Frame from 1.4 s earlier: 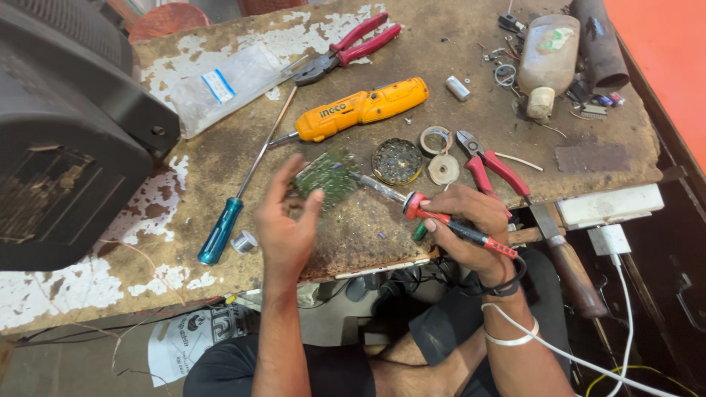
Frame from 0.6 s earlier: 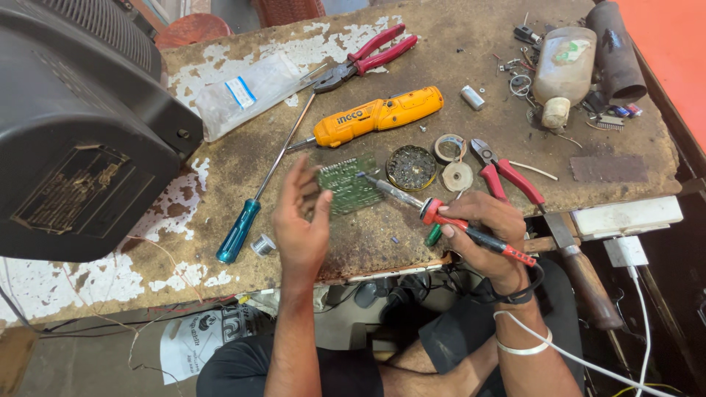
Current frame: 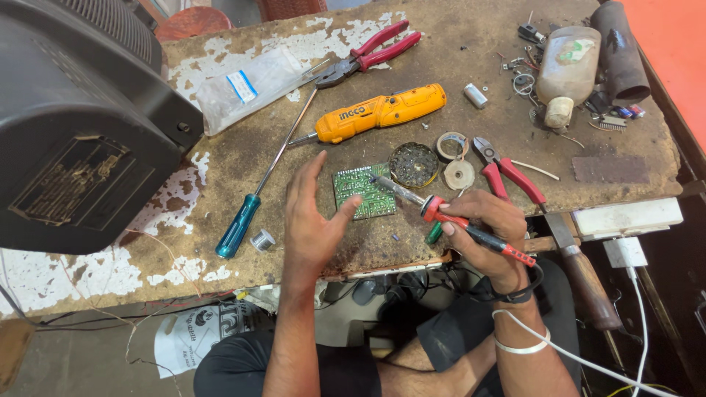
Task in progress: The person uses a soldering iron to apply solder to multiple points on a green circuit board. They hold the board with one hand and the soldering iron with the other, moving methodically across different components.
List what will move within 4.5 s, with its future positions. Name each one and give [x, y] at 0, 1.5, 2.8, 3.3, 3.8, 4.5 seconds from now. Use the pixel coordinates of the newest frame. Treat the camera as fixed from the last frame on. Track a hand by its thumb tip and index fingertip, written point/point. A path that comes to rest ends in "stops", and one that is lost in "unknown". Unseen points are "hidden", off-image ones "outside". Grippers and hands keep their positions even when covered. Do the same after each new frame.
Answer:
green circuit board: [365, 192] [358, 185] [366, 184] [365, 186] [364, 185] [346, 174]
red and black soldering iron: [448, 216] [459, 214] [447, 218] [449, 219] [451, 217] [490, 199]
left hand: [361, 200]/[322, 153] [343, 190]/[305, 147] [347, 188]/[338, 164] [345, 187]/[336, 163] [346, 188]/[338, 165] [332, 182]/[323, 166]
right hand: [444, 224]/[449, 209] [455, 217]/[464, 206] [442, 228]/[451, 208] [442, 227]/[453, 212] [444, 224]/[457, 210] [485, 196]/[501, 192]

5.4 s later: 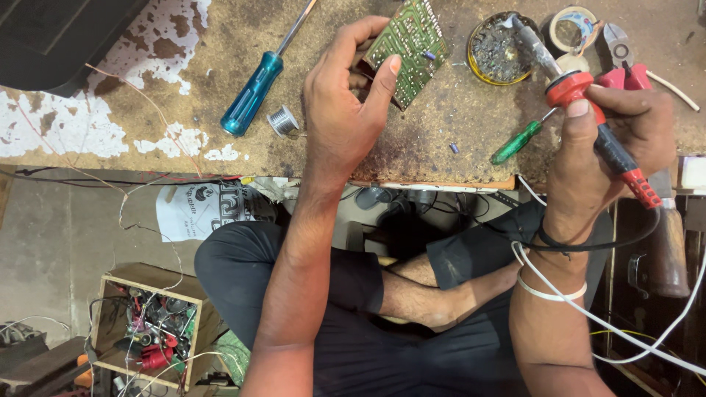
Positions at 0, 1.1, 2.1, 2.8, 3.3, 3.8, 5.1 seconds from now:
green circuit board: [406, 52] [410, 66] [406, 68] stops
red and black soldering iron: [584, 109] [549, 136] [539, 139] [543, 143] stops
right hand: [574, 98]/[594, 103] [543, 137]/[558, 124] [527, 140]/[543, 127] [533, 141]/[547, 125] [531, 142]/[547, 126] [536, 145]/[550, 128] [529, 150]/[547, 132]

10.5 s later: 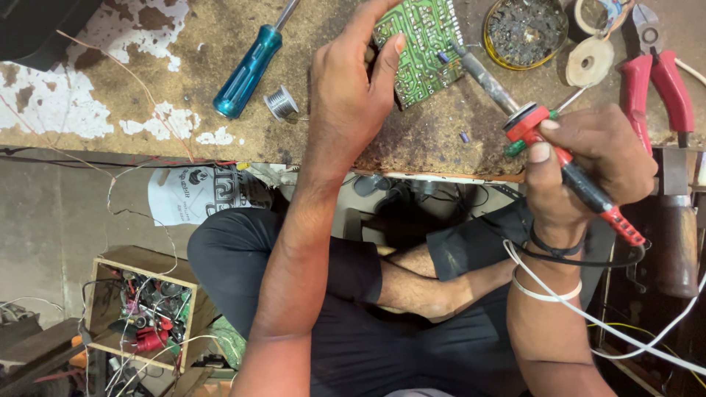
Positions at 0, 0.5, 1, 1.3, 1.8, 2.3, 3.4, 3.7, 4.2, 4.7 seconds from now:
red and black soldering iron: [544, 142] [531, 141] [550, 139] [544, 139] [538, 139] [536, 138] [532, 139] [531, 139] [553, 138] [529, 134]
left hand: [400, 37]/outside [401, 36]/outside [404, 40]/outside [408, 39]/[405, 3] [409, 40]/outside stops
right hand: [542, 134]/[558, 129] [523, 131]/[541, 130] [547, 130]/[558, 128] [538, 132]/[557, 128] [534, 131]/[550, 127] [527, 134]/[545, 129] [521, 137]/[541, 129] [518, 141]/[537, 131] [550, 131]/[564, 129] [524, 129]/[538, 124]

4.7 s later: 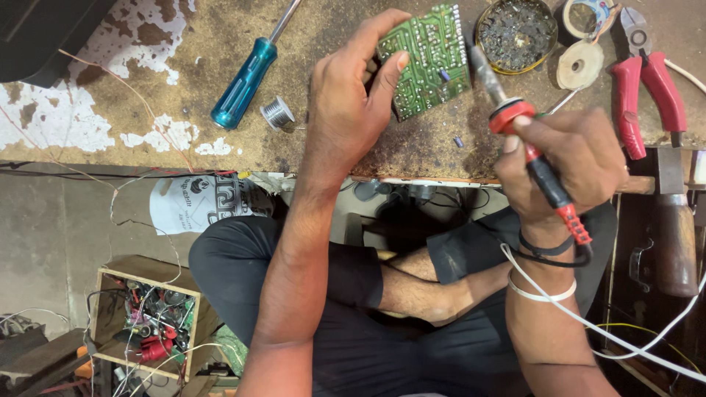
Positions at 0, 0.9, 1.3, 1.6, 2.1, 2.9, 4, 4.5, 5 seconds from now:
green circuit board: [424, 63] [419, 60] [418, 59] [414, 55] [403, 47] [407, 27] [426, 54] [432, 58] [433, 58]
red and black soldering iron: [523, 138] [530, 143] [566, 122] [544, 95] [567, 106] [533, 139] [525, 144] [514, 144] [513, 144]
left hand: [404, 53]/[400, 13] [401, 51]/[399, 12] [396, 53]/[393, 15] [394, 47]/[388, 10] [399, 58]/outside [394, 56]/outside [393, 56]/outside [395, 54]/[386, 3] [397, 56]/[390, 9]
right hand: [518, 133]/[532, 127] [522, 140]/[537, 135] [550, 117]/[571, 116] [527, 94]/[562, 91] [566, 97]/[591, 88] [527, 139]/[542, 127] [516, 149]/[537, 128] [499, 151]/[520, 130] [497, 153]/[515, 132]

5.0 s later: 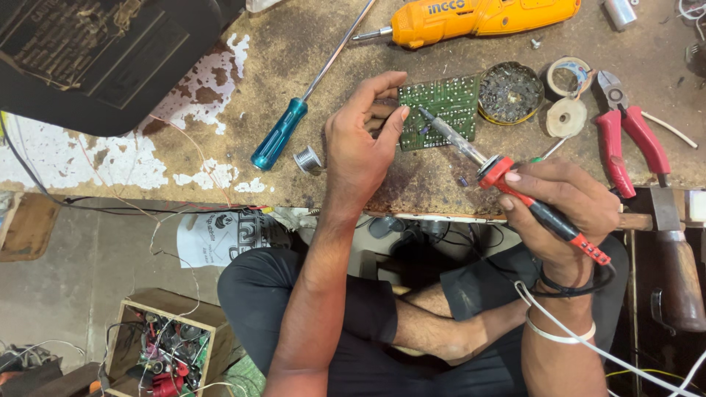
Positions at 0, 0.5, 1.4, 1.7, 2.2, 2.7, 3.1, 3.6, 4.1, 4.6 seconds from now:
green circuit board: [438, 112] [439, 112] [438, 112] [438, 113] [438, 113] [437, 113] [437, 114] [436, 112] [425, 119] [439, 151]
red and black soldering iron: [513, 184] [515, 185] [514, 185] [523, 185] [540, 182] [539, 182] [534, 186] [566, 169] [560, 159] [599, 185]
left hand: [407, 110]/[401, 74] [407, 111]/[401, 75] [407, 110]/[401, 74] [406, 111]/[399, 74] [406, 111]/[399, 76] [405, 110]/[405, 79] [404, 115]/[408, 84] [401, 113]/[405, 74] [405, 94]/[409, 47] [432, 108]/[441, 53]
right hand: [500, 192]/[514, 174] [504, 191]/[518, 174] [505, 191]/[520, 175] [518, 186]/[533, 173] [536, 179]/[548, 173] [530, 180]/[545, 173] [525, 190]/[539, 181] [572, 173]/[580, 165] [561, 144]/[561, 134] [607, 134]/[597, 124]

